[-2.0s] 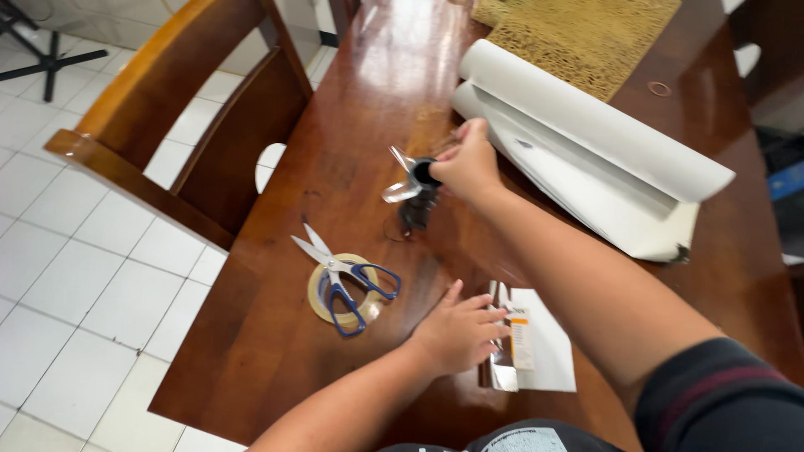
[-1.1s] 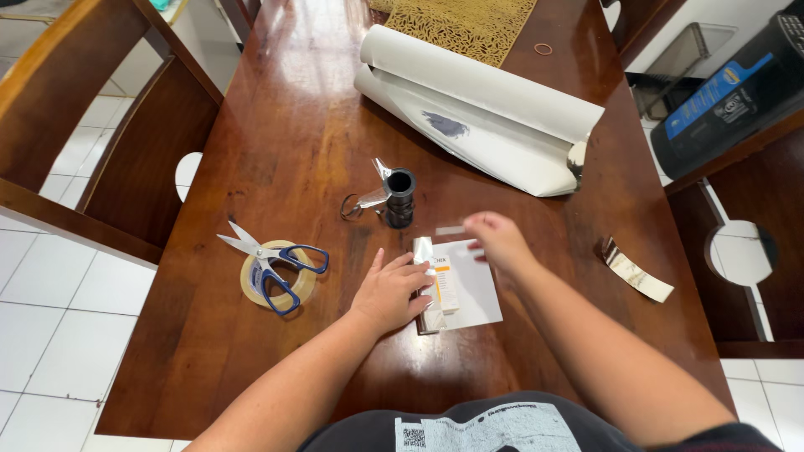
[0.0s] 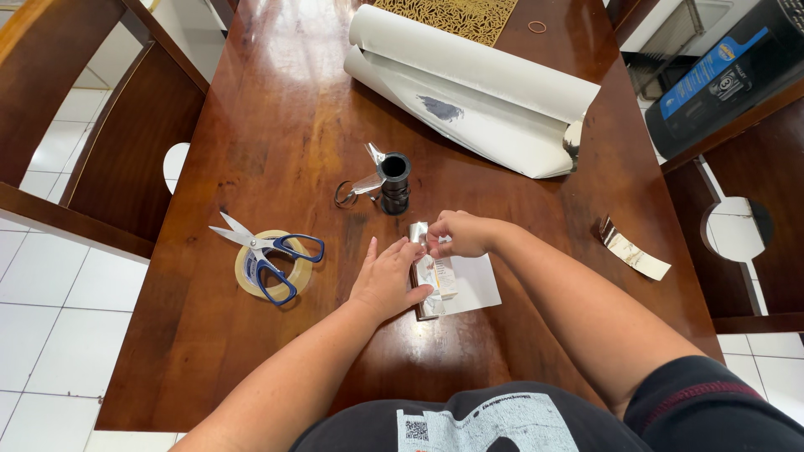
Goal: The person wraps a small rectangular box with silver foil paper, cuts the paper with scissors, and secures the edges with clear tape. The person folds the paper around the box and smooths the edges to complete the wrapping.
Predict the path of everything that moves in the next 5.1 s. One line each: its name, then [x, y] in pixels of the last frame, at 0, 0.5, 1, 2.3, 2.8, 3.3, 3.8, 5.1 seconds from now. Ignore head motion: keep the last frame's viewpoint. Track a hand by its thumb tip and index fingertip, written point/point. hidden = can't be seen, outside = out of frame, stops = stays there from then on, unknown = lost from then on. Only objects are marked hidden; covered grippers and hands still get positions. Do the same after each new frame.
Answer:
silver foil wrapping sheet: [452, 276] [452, 275] [453, 276] [453, 268] [447, 267] [428, 270] stops
left hand: [429, 291]/[419, 252] [429, 292]/[418, 253] [429, 291]/[418, 252] [427, 287]/[428, 265] [428, 288]/[429, 267] [428, 291]/[424, 257] [428, 291]/[431, 260] [429, 290]/[431, 259]
right hand: [435, 260]/[438, 255] [432, 271]/[445, 259] [430, 273]/[441, 259] [468, 265]/[494, 242] [471, 277]/[478, 274] [440, 295]/[436, 264] [456, 284]/[448, 257] [446, 295]/[441, 262]

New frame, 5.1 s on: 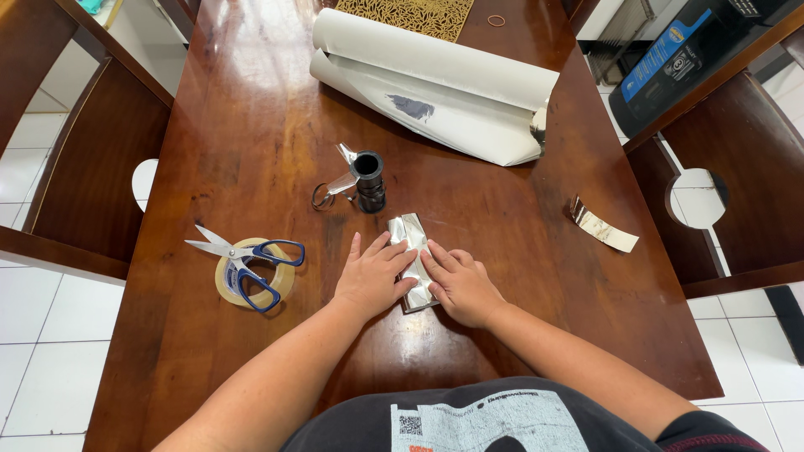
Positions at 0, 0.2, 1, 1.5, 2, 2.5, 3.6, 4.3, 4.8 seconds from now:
strip of clear tape: [342, 183] [342, 183] [342, 183] [342, 183] [342, 184] [345, 180] [419, 263] [413, 269] [413, 266]
right hand: [431, 287]/[423, 255] [432, 288]/[424, 256] [433, 288]/[425, 254] [432, 249]/[423, 233] [348, 176]/[341, 168] [361, 173]/[357, 174] [431, 263]/[434, 275] [422, 272]/[432, 273] [420, 273]/[448, 256]

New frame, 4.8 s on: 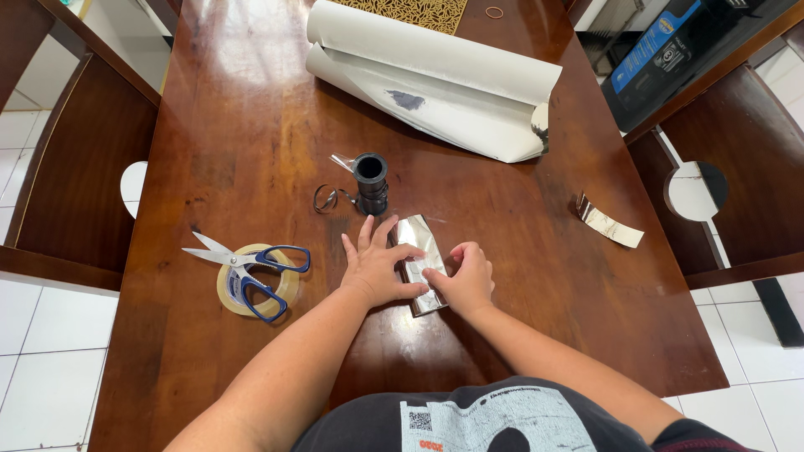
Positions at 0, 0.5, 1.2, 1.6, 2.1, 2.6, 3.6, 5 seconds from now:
silver foil wrapping sheet: [421, 265] [426, 266] [428, 268] [429, 267] [431, 270] [436, 273] [454, 270] [298, 268]
left hand: [423, 295]/[420, 261] [424, 296]/[421, 261] [411, 299]/[421, 269] [410, 292]/[416, 256] [414, 291]/[420, 255] [411, 282]/[399, 233] [425, 264]/[423, 242] [223, 312]/[216, 298]
right hand: [426, 275]/[453, 257] [425, 283]/[453, 254] [422, 284]/[453, 255] [424, 284]/[452, 247] [433, 311]/[436, 272] [440, 270]/[428, 256] [457, 270]/[455, 246] [264, 292]/[255, 255]

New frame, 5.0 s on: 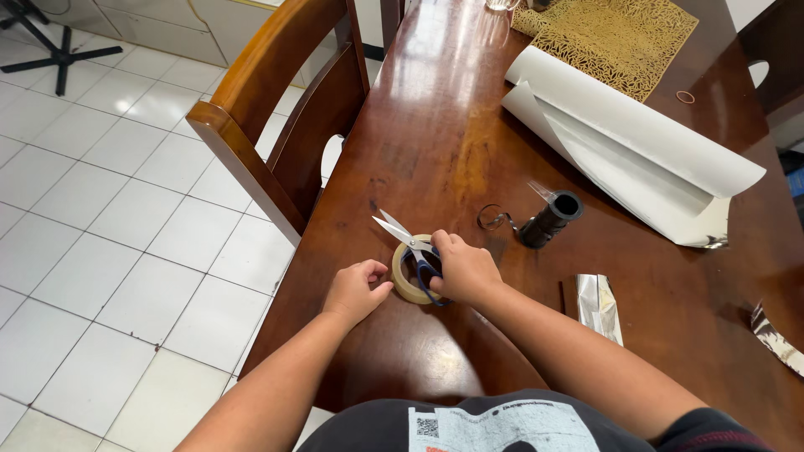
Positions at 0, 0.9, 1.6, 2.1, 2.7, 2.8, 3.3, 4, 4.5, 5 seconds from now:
blue-handled scissors: [416, 247] [438, 229] [451, 241] [456, 244] [464, 247] [465, 248] [461, 253] [462, 257] [503, 263] [475, 273]
roll of clear tape: [420, 270] [425, 270] [446, 280] [456, 285] [460, 286] [460, 287] [464, 291] [460, 293] [416, 304] [406, 308]
left hand: [388, 286]/[382, 271] [391, 275]/[390, 274] [409, 274]/[407, 275] [419, 289]/[417, 289] [425, 279]/[422, 289] [425, 275]/[426, 287] [430, 285]/[425, 296] [428, 277]/[423, 280] [407, 272]/[400, 269] [402, 271]/[397, 270]
right hand: [436, 283]/[437, 247] [443, 252]/[455, 233] [461, 271]/[453, 246] [468, 273]/[460, 253] [477, 273]/[470, 258] [478, 273]/[470, 259] [478, 277]/[466, 265] [472, 286]/[459, 268] [517, 299]/[529, 268] [503, 311]/[496, 274]

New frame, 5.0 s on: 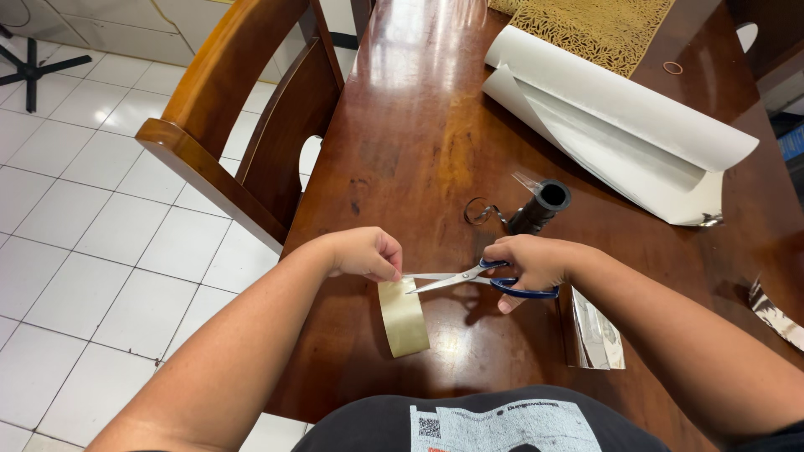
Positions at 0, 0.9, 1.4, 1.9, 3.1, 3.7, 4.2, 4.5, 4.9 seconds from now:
roll of clear tape: [403, 318] [413, 324] [417, 324] [425, 348] [418, 361] [471, 247] [461, 235] [469, 230] [456, 227]
strip of clear tape: hidden [406, 280] [406, 278] [404, 265] [530, 221] [582, 200] [588, 200] [595, 199] [595, 199]
left hand: [396, 279]/[391, 278] [405, 279]/[400, 277] [405, 275]/[400, 275] [404, 262]/[402, 263] [398, 367]/[446, 316] [463, 276]/[471, 233] [461, 264]/[460, 235] [504, 240]/[505, 205] [561, 225]/[562, 179]
right hand: [504, 315]/[494, 274] [483, 304]/[486, 278] [486, 297]/[494, 269] [498, 303]/[493, 270] [551, 217]/[551, 219] [602, 206]/[599, 199] [609, 207]/[603, 202] [613, 206]/[608, 200] [612, 214]/[603, 200]

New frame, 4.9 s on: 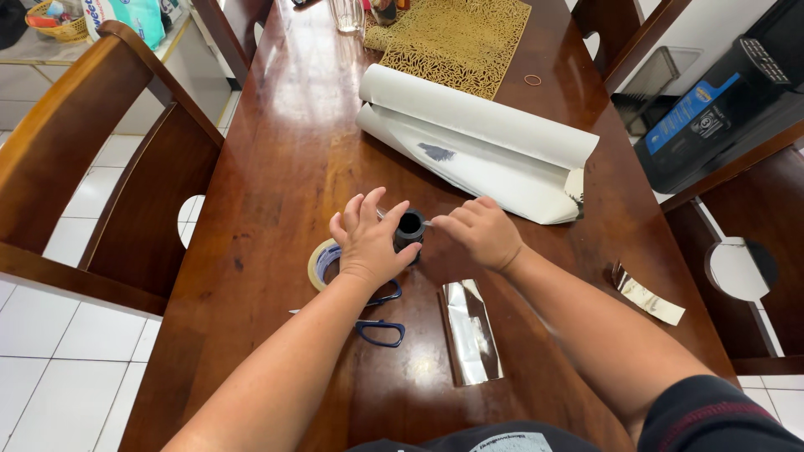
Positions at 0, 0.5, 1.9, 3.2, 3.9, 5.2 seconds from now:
small white and orange box: hidden hidden hidden [514, 298] [543, 287] [548, 326]
silver foil wrapping sheet: [470, 331] [470, 331] [464, 329] [521, 327] [557, 331] [570, 337]
strip of clear tape: [426, 223] [422, 232] [436, 241] stops
left hand: [416, 250]/[406, 207] [414, 247]/[409, 211] [420, 305]/[415, 269] [473, 347]/[462, 273] [521, 345]/[494, 281] [516, 354]/[507, 287]
right hand: [451, 232]/[437, 221] [452, 240]/[428, 234] [458, 362]/[498, 303] [516, 347]/[518, 297] [551, 345]/[590, 295] [604, 313]/[569, 295]

